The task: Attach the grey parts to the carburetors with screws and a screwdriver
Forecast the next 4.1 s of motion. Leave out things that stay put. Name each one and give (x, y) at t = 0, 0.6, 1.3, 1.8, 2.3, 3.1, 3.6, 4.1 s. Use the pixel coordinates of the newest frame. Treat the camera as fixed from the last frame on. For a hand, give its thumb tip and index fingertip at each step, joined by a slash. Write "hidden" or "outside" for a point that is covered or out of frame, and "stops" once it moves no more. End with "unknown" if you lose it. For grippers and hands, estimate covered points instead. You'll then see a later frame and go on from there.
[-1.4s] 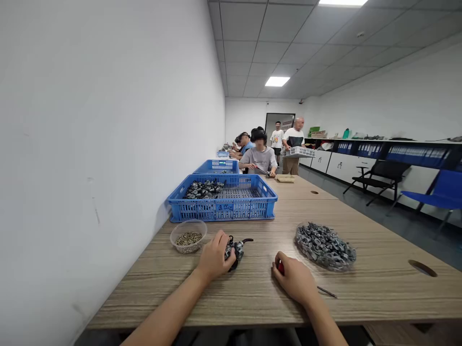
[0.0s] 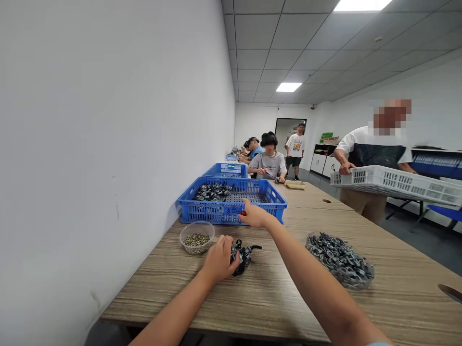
red-handled screwdriver: (243, 212) (241, 215) (239, 218) (241, 217) hidden hidden hidden (274, 208)
blue plastic crate: (231, 200) (234, 201) (232, 201) (231, 201) (232, 201) (246, 201) (255, 202) (255, 200)
right hand: (239, 217)/(241, 206) (237, 217)/(240, 203) (236, 219)/(240, 203) (238, 219)/(239, 208) (251, 215)/(253, 212) unknown

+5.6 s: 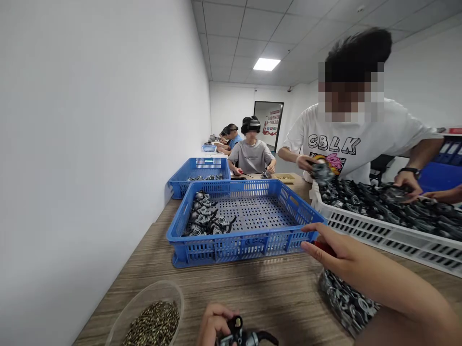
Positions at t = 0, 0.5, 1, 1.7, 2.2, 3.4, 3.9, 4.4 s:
red-handled screwdriver: (323, 247) (312, 248) (308, 254) (304, 256) (305, 256) (298, 219) (378, 233) (375, 239)
carburetor with black hose: hidden hidden (233, 343) (234, 345) (234, 344) outside stops
right hand: (301, 240)/(301, 239) (291, 243)/(293, 241) (286, 249)/(286, 241) (281, 252)/(283, 249) (282, 254)/(283, 250) (287, 223)/(287, 215) (356, 228)/(356, 226) (349, 233)/(346, 228)

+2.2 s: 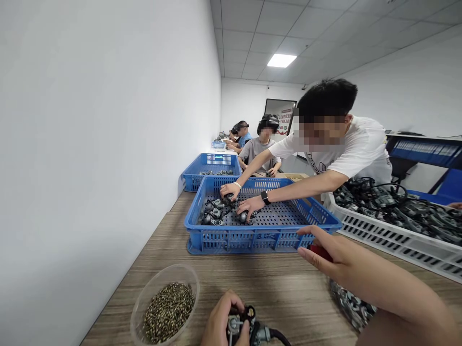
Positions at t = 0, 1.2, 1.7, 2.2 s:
red-handled screwdriver: (320, 252) (310, 218) (397, 238) (394, 242)
left hand: (245, 323)/(242, 315) (202, 254)/(195, 246) (202, 205)/(198, 201) (198, 206)/(194, 201)
right hand: (298, 247)/(297, 245) (299, 221)/(299, 214) (373, 231)/(372, 229) (367, 235)/(362, 230)

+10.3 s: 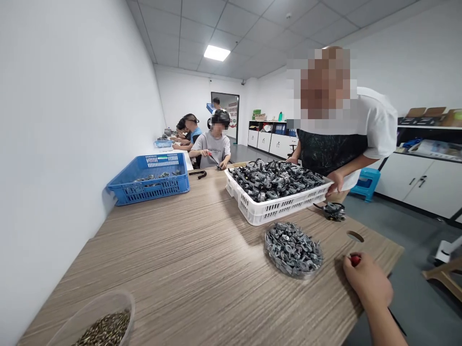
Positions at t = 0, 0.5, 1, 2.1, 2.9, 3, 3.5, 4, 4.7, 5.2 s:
red-handled screwdriver: (356, 260) (356, 261) (282, 210) (228, 285) (198, 300) (198, 298) (201, 296) (193, 314) (193, 319) (193, 320)
clear bowl of brass screws: (97, 326) (97, 326) (97, 326) (97, 326) (97, 326) (97, 326) (110, 341) (114, 344) outside outside
right hand: (347, 255)/(352, 260) (345, 255)/(349, 262) (278, 211)/(273, 199) (203, 327)/(189, 311) (200, 305)/(195, 300) (198, 305)/(194, 299) (200, 305)/(190, 284) (198, 321)/(186, 311) (198, 316)/(188, 298) (198, 314)/(190, 300)

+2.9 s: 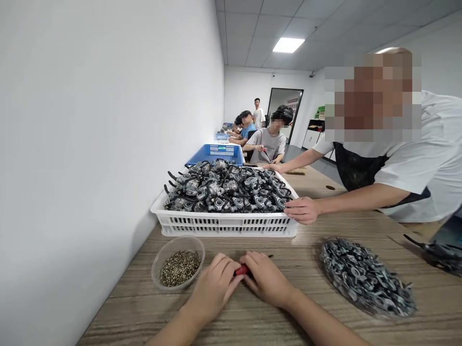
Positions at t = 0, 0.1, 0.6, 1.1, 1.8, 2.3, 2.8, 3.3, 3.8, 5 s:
red-handled screwdriver: (243, 270) (243, 267) (245, 267) (238, 276) (238, 281) (237, 282) (237, 280) (237, 280) (238, 280) (261, 264)
clear bowl of brass screws: (179, 265) (179, 265) (186, 262) (186, 266) (210, 280) (207, 285) (190, 271) stops
left hand: (239, 274)/(240, 271) (239, 271)/(239, 266) (197, 245)/(177, 235) (181, 248)/(178, 250) (215, 269)/(217, 265) (209, 297)/(215, 283) (197, 282)/(199, 274) (198, 266)/(194, 276) (196, 258)/(191, 269) (259, 288)/(265, 275)
right hand: (243, 275)/(239, 268) (242, 274)/(239, 268) (244, 275)/(236, 254) (241, 286)/(232, 273) (241, 282)/(235, 263) (241, 281)/(236, 266) (241, 281)/(236, 272) (241, 282)/(237, 274) (241, 283)/(237, 274) (249, 257)/(256, 279)

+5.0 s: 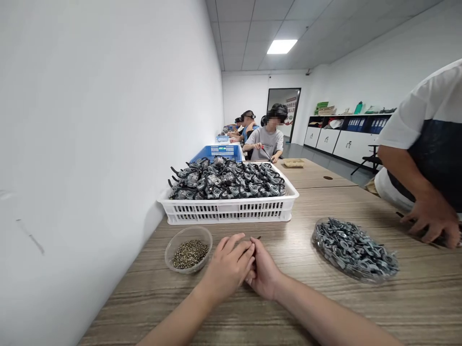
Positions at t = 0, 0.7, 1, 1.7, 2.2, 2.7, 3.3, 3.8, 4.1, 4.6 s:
red-handled screwdriver: (255, 242) (245, 250) (255, 249) (272, 251) (275, 247) (276, 248) stops
left hand: (251, 257)/(256, 246) (240, 257)/(241, 255) (252, 255)/(255, 251) (279, 197)/(278, 190) (285, 195)/(275, 183) (284, 190)/(272, 179) (284, 190)/(273, 180) (285, 190)/(273, 180) (286, 189)/(274, 180) (286, 194)/(274, 183)
right hand: (244, 235)/(250, 253) (278, 245)/(276, 246) (271, 244)/(269, 238) (271, 246)/(272, 245) (274, 240)/(275, 240) (277, 241)/(277, 238) (284, 235)/(279, 230) unknown

